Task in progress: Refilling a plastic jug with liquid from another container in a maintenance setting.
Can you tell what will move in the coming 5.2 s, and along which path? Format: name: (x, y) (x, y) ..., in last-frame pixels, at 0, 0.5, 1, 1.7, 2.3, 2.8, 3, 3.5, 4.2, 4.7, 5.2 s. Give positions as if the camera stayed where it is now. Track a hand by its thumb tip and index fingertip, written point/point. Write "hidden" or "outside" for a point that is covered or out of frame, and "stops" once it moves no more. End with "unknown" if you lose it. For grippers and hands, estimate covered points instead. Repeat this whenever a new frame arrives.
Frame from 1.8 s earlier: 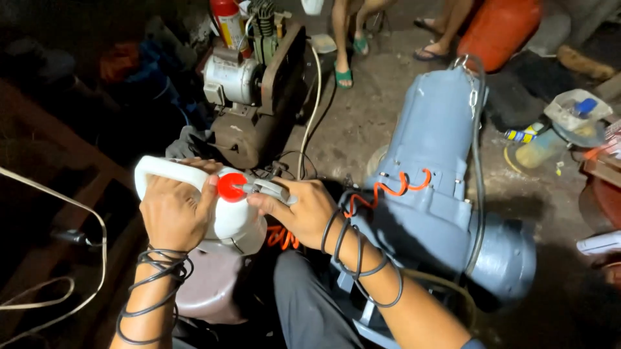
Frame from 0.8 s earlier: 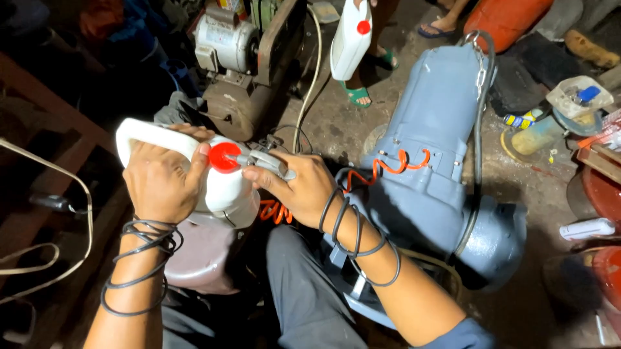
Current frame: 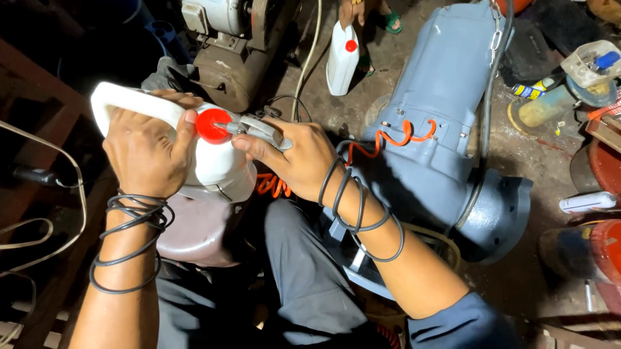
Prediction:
white plastic jug with hose attached: (199, 149) (197, 150) (192, 151) (186, 153) (189, 156) (185, 156) (210, 149) (201, 144) (182, 153) (177, 153) (175, 153)
red screw cap: (213, 125) (201, 121) (199, 120) (196, 120) (201, 121) (197, 110) (202, 113) (183, 104) (186, 116) stops
metal air blow gun: (256, 130) (240, 124) (229, 120) (217, 115) (210, 107) (325, 119) (408, 185) (351, 259) (340, 275) stops
left hand: (191, 113)/(195, 104) (179, 113)/(187, 101) (172, 113)/(179, 105) (169, 119)/(171, 108) (173, 118)/(170, 107) (169, 111)/(152, 120) (196, 113)/(173, 130) (153, 101)/(139, 120) (162, 122)/(155, 107) (147, 126)/(151, 115) (150, 124)/(148, 116)
right hand: (239, 144)/(244, 141) (222, 137)/(233, 136) (217, 132)/(238, 137) (215, 129)/(244, 143) (216, 117)/(263, 116) (329, 114)/(331, 121) (409, 197)/(403, 182) (337, 266)/(349, 242) (182, 125)/(216, 96) (188, 121)/(179, 99) (197, 127)/(171, 89)

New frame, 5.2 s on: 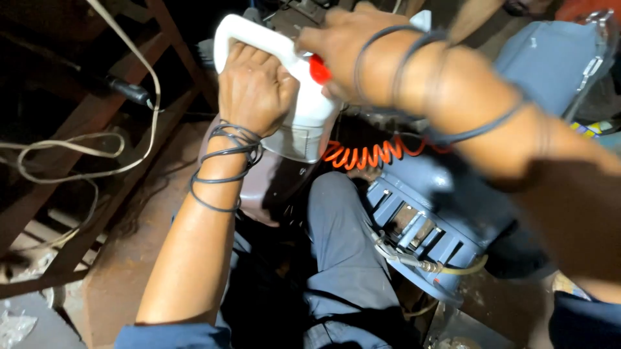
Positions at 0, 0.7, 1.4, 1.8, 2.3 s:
white plastic jug with hose attached: (296, 102) (301, 109) (298, 112) (315, 107) (295, 101)
red screw cap: (319, 70) (306, 64) (291, 58) (355, 171) (338, 179)
left hand: (287, 70)/(285, 62) (281, 76)/(288, 52) (288, 68)/(274, 71) (307, 59)/(307, 59) (267, 56)/(260, 62)
right hand: (326, 83)/(315, 42) (316, 77)/(308, 74) (306, 58)/(329, 55) (349, 181)/(358, 134) (334, 183)/(337, 144)

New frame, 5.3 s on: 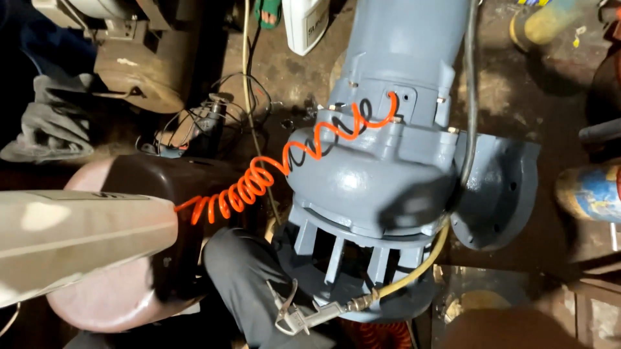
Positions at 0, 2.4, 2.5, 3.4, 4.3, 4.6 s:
white plastic jug with hose attached: hidden (100, 197) (86, 217) (29, 261) (43, 251) (43, 253)
red screw cap: hidden outside outside (269, 333) stops
right hand: outside/(238, 313) outside/(258, 338) outside/(258, 337) (275, 347)/(265, 318) stops

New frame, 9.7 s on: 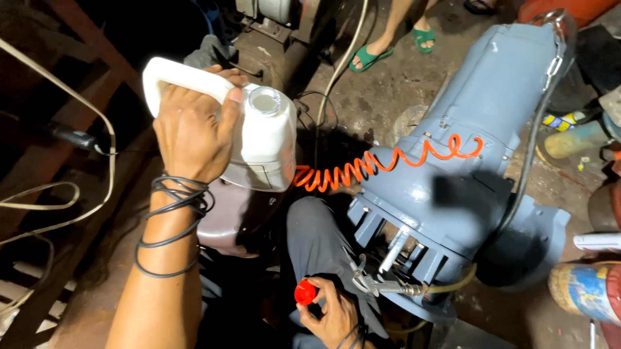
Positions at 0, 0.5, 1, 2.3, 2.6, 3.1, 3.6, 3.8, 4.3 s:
white plastic jug with hose attached: (254, 136) (255, 134) (243, 145) (245, 144) (243, 145) (244, 144) stops
left hand: (235, 92)/(244, 85) (234, 100)/(237, 79) (226, 105)/(224, 93) (233, 96)/(218, 111) (232, 98)/(224, 95) (231, 96)/(220, 101) (231, 96)/(222, 96) (232, 97)/(222, 99) (234, 95)/(220, 104)

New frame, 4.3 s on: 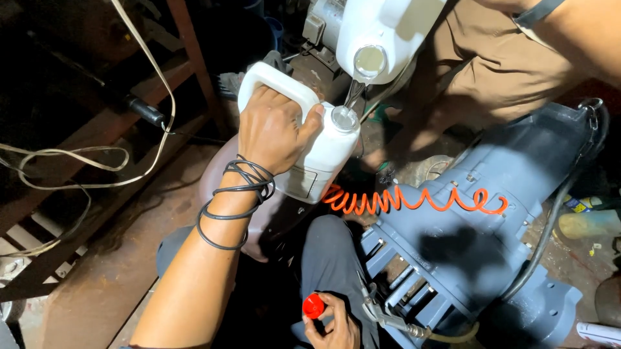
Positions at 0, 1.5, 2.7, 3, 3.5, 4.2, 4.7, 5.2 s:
left hand: (319, 108)/(300, 111) (318, 108)/(302, 111) (319, 107)/(297, 115) (320, 107)/(304, 109) (319, 108)/(303, 105) (317, 107)/(315, 99) (317, 107)/(318, 100) (319, 107)/(321, 101)

